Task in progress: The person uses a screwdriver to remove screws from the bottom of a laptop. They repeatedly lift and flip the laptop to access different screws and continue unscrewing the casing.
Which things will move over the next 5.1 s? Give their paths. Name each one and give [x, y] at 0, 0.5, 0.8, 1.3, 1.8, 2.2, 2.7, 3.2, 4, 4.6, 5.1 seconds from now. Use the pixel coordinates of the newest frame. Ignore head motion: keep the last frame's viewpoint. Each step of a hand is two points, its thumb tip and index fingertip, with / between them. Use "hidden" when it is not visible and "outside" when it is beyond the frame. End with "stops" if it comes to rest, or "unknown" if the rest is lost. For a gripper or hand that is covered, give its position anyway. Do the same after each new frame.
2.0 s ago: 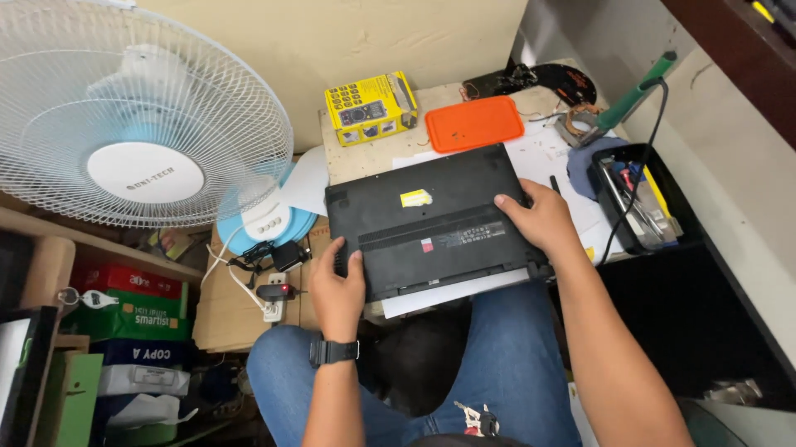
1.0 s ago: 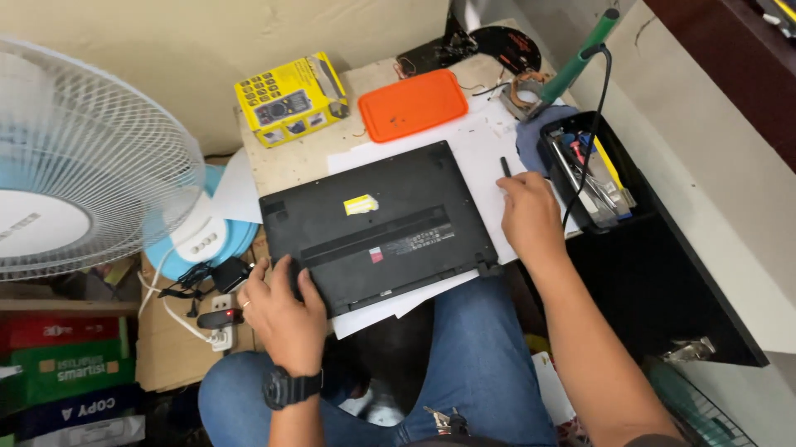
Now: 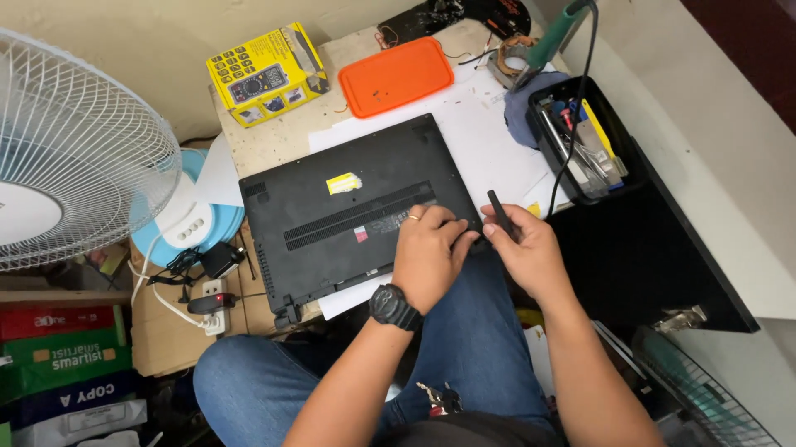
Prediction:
black precision screwdriver: [502, 217] [511, 221] [491, 216] [434, 186] [432, 181] [433, 184] [441, 186] [437, 191] [309, 287] [326, 255] [394, 215]
left hand: [475, 233]/[466, 226] [462, 217]/[456, 219] [443, 203]/[448, 211] [405, 183]/[411, 172] [304, 121]/[306, 124] [318, 110]/[316, 108] [381, 97]/[372, 93] [336, 141]/[336, 140] [293, 307]/[287, 298] [283, 231]/[286, 236] [325, 117]/[330, 117]
right hand: [487, 227]/[485, 208] [490, 221]/[485, 212] [466, 217]/[463, 206] [428, 191]/[422, 183] [427, 192]/[421, 186] [428, 193]/[422, 189] [429, 197]/[422, 187] [427, 196]/[421, 189] [328, 275]/[318, 273] [337, 256]/[328, 251] [388, 224]/[382, 221]

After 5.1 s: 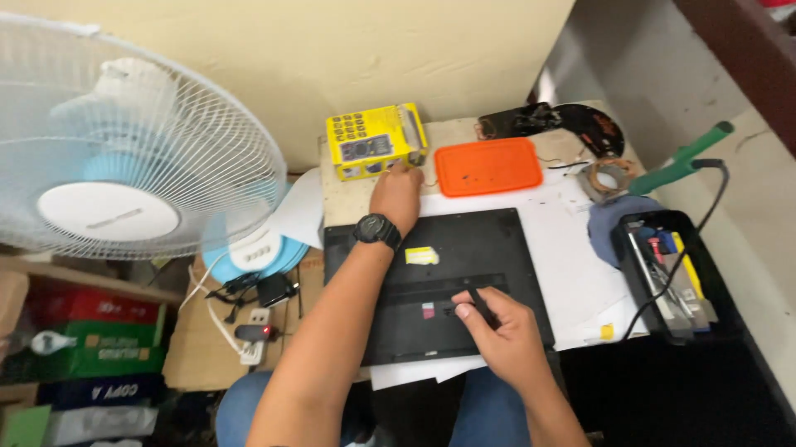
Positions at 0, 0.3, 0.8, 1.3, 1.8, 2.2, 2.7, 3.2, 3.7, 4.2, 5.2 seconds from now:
black precision screwdriver: [483, 308] [497, 291] [608, 322] [594, 326] [578, 331] [577, 337] [576, 347] [564, 332] [570, 333] [584, 330] [576, 331]
left hand: [412, 184]/[415, 186] [402, 199]/[402, 186] [456, 348]/[460, 343] [474, 327]/[492, 319] [481, 328]/[495, 320] [550, 341]/[561, 342] [556, 344]/[549, 344] [550, 342]/[540, 339] [545, 369]/[545, 320] stops
right hand: [462, 307]/[455, 302] [497, 300]/[491, 283] [602, 324]/[622, 300] [585, 331]/[622, 294] [564, 336]/[597, 305] [552, 333]/[579, 313] [580, 333]/[581, 324] [550, 338]/[560, 319] [556, 340]/[561, 319] [562, 336]/[573, 313] [559, 338]/[565, 315]

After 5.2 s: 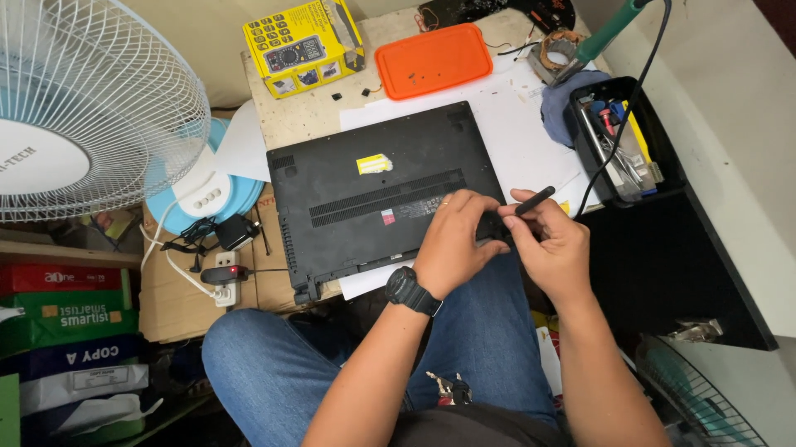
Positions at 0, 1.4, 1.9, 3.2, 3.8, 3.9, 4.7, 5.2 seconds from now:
black laptop: [386, 195] [386, 195] [386, 195] [391, 197] [390, 212] [392, 211] [423, 117] [360, 98]
black precision screwdriver: [525, 206] [526, 191] [532, 191] hidden hidden hidden hidden hidden
left hand: [501, 250]/[497, 208] [506, 245]/[497, 204] [502, 216]/[502, 212] [507, 251]/[508, 245] [516, 253]/[510, 267] [517, 261]/[516, 273] [495, 262]/[461, 279] [430, 116]/[449, 111]
right hand: [510, 217]/[513, 192] [516, 204]/[562, 159] [517, 192]/[547, 165] [469, 175]/[481, 146] [388, 145]/[399, 131] [381, 142]/[400, 132] [474, 65]/[512, 69] [498, 201]/[545, 180]

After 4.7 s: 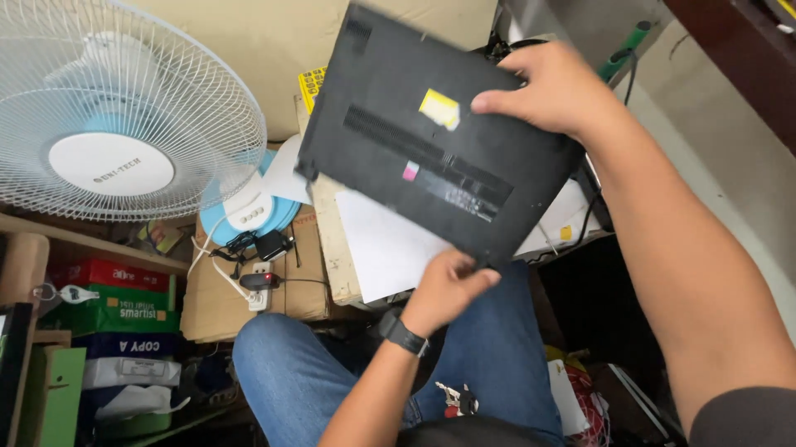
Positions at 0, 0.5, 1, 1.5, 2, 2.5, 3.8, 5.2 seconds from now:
black laptop: [435, 143] [386, 128] [467, 83] [464, 156] [432, 213] [421, 221] stops
left hand: [497, 272]/[466, 285] [446, 150]/[463, 145] [389, 174]/[400, 174] [346, 215]/[356, 230] [432, 254]/[425, 284] [428, 261]/[446, 283] [421, 123]/[429, 100] [328, 274]/[328, 264]
right hand: [476, 103]/[507, 106] [485, 198]/[521, 182] [522, 171]/[549, 166] [523, 165]/[519, 169] [451, 146]/[462, 157] [412, 153]/[448, 164] [468, 187]/[462, 176] [505, 199]/[521, 191]

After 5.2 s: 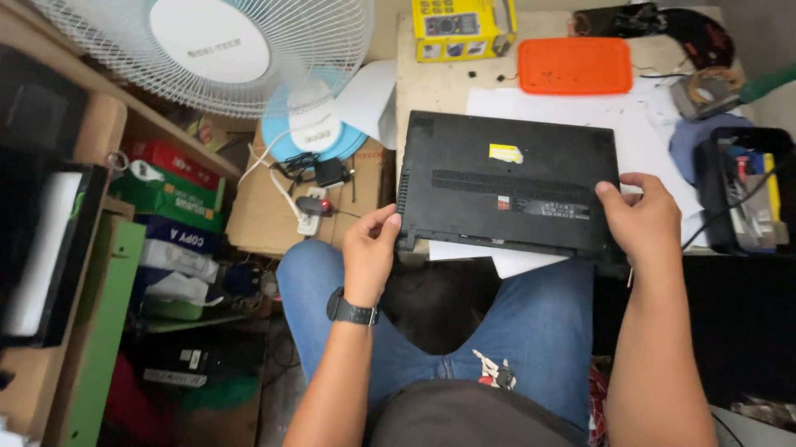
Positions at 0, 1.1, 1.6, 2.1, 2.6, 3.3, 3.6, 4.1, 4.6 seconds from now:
black laptop: [510, 186] [532, 176] stops
black precision screwdriver: hidden [456, 206] hidden hidden hidden hidden hidden hidden [440, 220]
left hand: [396, 219]/[396, 208] [418, 235]/[442, 218] [438, 229]/[450, 229] [444, 220]/[447, 230] [443, 222]/[448, 233] [459, 221]/[432, 232] [458, 221]/[431, 231] [459, 220]/[430, 230] [451, 225]/[431, 231]
right hand: [605, 186]/[622, 182] [456, 189]/[445, 172] [436, 213]/[425, 183] [444, 210]/[432, 192] [437, 226]/[435, 201] [556, 84]/[555, 80] [542, 78]/[539, 91] [492, 73]/[497, 81] [424, 235]/[426, 215]

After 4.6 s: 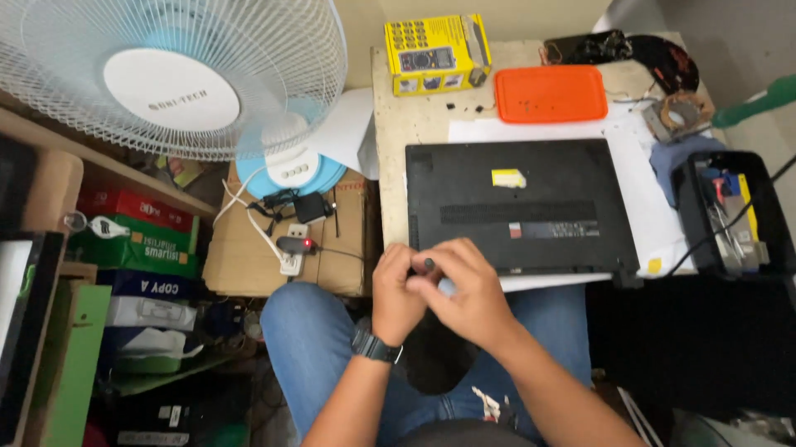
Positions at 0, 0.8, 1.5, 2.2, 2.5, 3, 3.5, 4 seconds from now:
black precision screwdriver: [428, 266] [440, 258] [444, 246] [449, 253] [438, 273] [445, 259] [460, 252] [635, 179]
left hand: [439, 265]/[419, 273] [440, 287]/[420, 253] [442, 290]/[421, 256] [443, 288]/[422, 256] [441, 286]/[423, 255] [442, 288]/[422, 256] [443, 288]/[422, 254] [437, 289]/[417, 251]
right hand: [412, 283]/[413, 261] [432, 272]/[427, 249] [437, 263]/[431, 243] [440, 266]/[431, 245] [423, 272]/[417, 263] [433, 267]/[430, 254] [453, 265]/[443, 246] [642, 206]/[640, 190]

